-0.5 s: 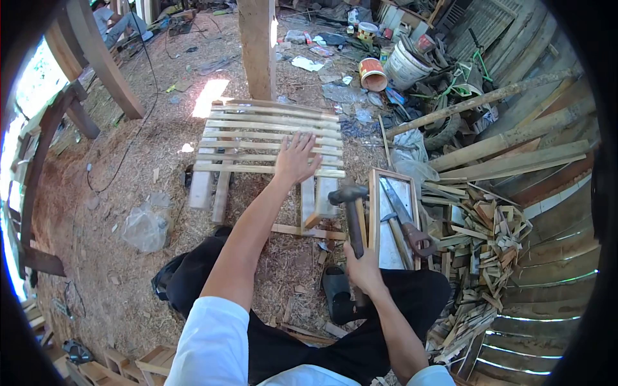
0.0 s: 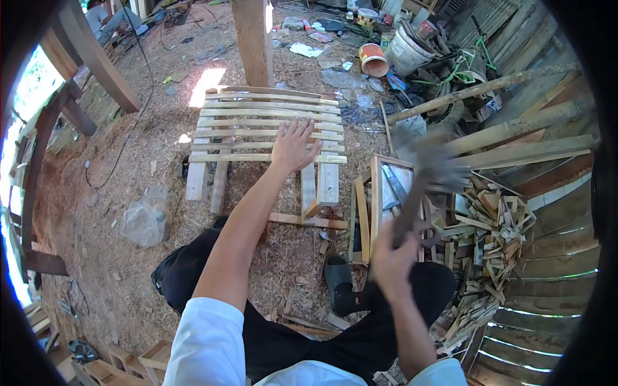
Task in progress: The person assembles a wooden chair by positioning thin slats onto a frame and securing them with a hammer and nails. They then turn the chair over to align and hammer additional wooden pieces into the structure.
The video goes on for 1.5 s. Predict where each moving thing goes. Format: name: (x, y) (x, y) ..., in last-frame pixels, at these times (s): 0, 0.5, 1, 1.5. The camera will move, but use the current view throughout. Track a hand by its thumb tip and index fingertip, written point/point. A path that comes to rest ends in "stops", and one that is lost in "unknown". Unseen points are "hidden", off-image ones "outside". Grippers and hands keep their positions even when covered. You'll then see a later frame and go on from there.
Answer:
ball-peen hammer with wooden handle: (413, 198) (428, 179) (467, 162) (420, 171)
right hand: (382, 220)/(378, 235) (387, 211)/(381, 227) (416, 193)/(410, 220) (400, 213)/(410, 220)

